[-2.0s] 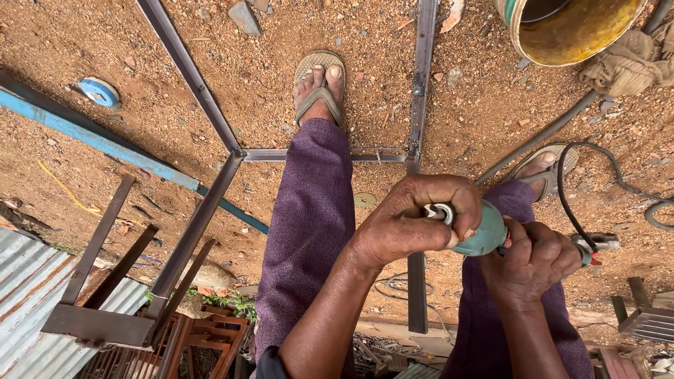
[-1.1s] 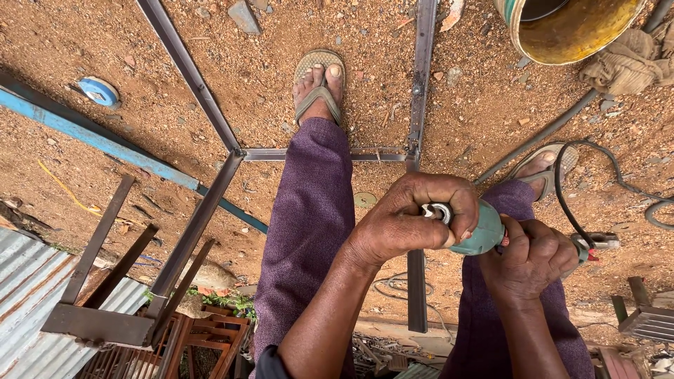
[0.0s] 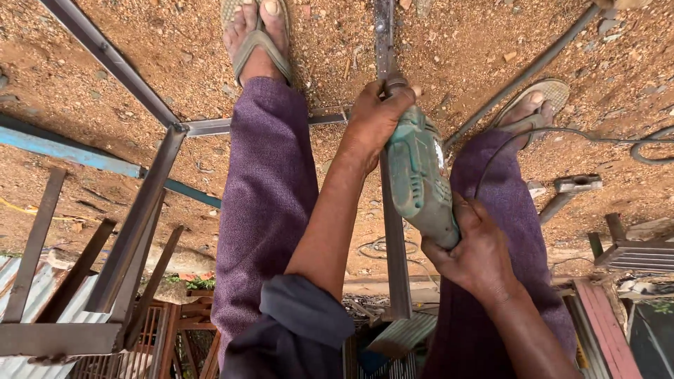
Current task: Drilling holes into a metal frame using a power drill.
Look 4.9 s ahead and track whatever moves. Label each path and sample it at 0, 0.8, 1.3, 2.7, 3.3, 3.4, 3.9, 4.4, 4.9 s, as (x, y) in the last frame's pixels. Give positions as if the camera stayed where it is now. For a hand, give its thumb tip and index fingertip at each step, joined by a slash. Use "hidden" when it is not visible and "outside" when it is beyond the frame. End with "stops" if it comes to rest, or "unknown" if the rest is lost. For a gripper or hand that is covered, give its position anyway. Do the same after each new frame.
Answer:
green corded power drill: (418, 168) (407, 155) (407, 153) (389, 142) (412, 136) (418, 135) (432, 133) (422, 132) (423, 128)
left hand: (418, 89)/(409, 86) (404, 77)/(400, 74) (404, 72)/(402, 73) (339, 119)/(407, 102) (398, 125)/(442, 91) (442, 143)/(449, 86) (476, 144)/(467, 79) (460, 137)/(457, 78) (458, 124)/(453, 83)
right hand: (428, 236)/(449, 187) (412, 225)/(436, 178) (410, 226)/(437, 175) (448, 210)/(447, 163) (455, 207)/(458, 185) (455, 207)/(460, 189) (470, 196)/(467, 179) (461, 194)/(460, 176) (463, 195)/(462, 182)

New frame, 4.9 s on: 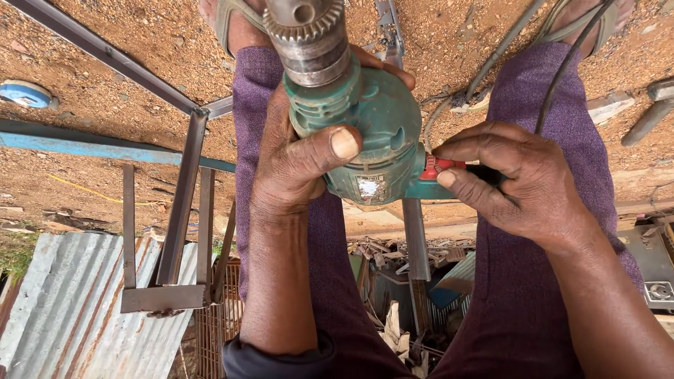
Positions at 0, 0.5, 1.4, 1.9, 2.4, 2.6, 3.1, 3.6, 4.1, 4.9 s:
green corded power drill: (361, 124) (371, 123) (360, 137) (376, 131) (384, 131) (384, 129) (386, 126) (387, 124) (387, 120) (379, 91)
left hand: (348, 146)/(370, 70) (364, 141)/(373, 70) (325, 77)/(321, 51) (357, 66)/(359, 66) (367, 67)/(371, 77) (368, 66)/(369, 78) (370, 64)/(373, 76) (370, 60)/(371, 74) (369, 54)/(374, 69) (369, 83)/(342, 90)
right hand: (442, 181)/(443, 163) (439, 178)/(449, 165) (440, 167)/(433, 133) (413, 204)/(428, 132) (413, 203)/(432, 131) (415, 200)/(433, 130) (417, 202)/(434, 129) (416, 198)/(437, 129) (417, 196)/(437, 126) (398, 191)/(431, 150)

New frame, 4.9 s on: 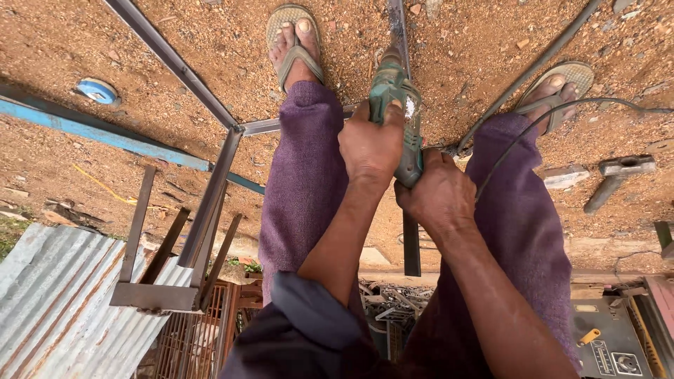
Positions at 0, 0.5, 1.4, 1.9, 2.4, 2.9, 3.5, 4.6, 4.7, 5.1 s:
green corded power drill: (401, 114) (401, 114) (405, 113) (409, 109) (410, 104) stops
left hand: (397, 105)/(377, 109) (382, 114)/(374, 112) (386, 113)/(383, 111) (392, 109)/(388, 106) (396, 105)/(390, 104) (396, 106)/(394, 110) (399, 105)/(394, 108) stops
right hand: (402, 186)/(429, 161) (418, 184)/(434, 153) (429, 174)/(446, 149) (419, 183)/(446, 141) (412, 182)/(447, 151) (413, 181)/(447, 138) (415, 184)/(448, 151) (429, 184)/(449, 152) (429, 184)/(449, 149) (435, 176)/(451, 144)

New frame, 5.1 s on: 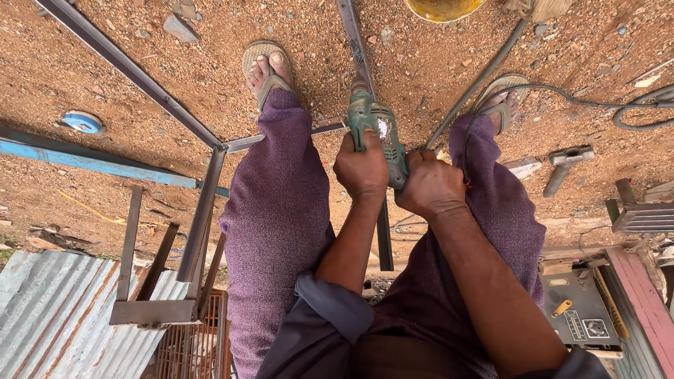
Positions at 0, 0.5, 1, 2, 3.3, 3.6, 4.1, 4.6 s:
left hand: (369, 134)/(367, 136) (369, 133)/(366, 136) (369, 134)/(366, 136) (371, 133)/(364, 137) (370, 131)/(365, 135) (370, 130)/(367, 136) (370, 125)/(366, 132) (342, 116)/(358, 121)

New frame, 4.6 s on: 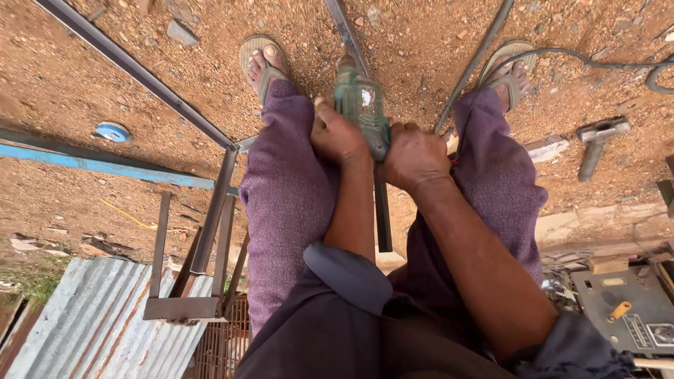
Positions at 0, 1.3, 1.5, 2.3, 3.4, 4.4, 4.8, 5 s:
green corded power drill: (360, 103) (360, 104) (358, 104) (371, 93) (367, 109) (367, 114) (367, 111) (368, 95)
open paint can with yellow interior: outside outside outside outside (289, 11) (282, 22) (250, 9) (250, 9)
left hand: (319, 100)/(338, 105) (329, 111)/(347, 117) (330, 112)/(343, 117) (357, 81)/(343, 90) (273, 53)/(271, 45) (286, 68)/(281, 58) (343, 83)/(320, 83) (368, 92)/(342, 98)

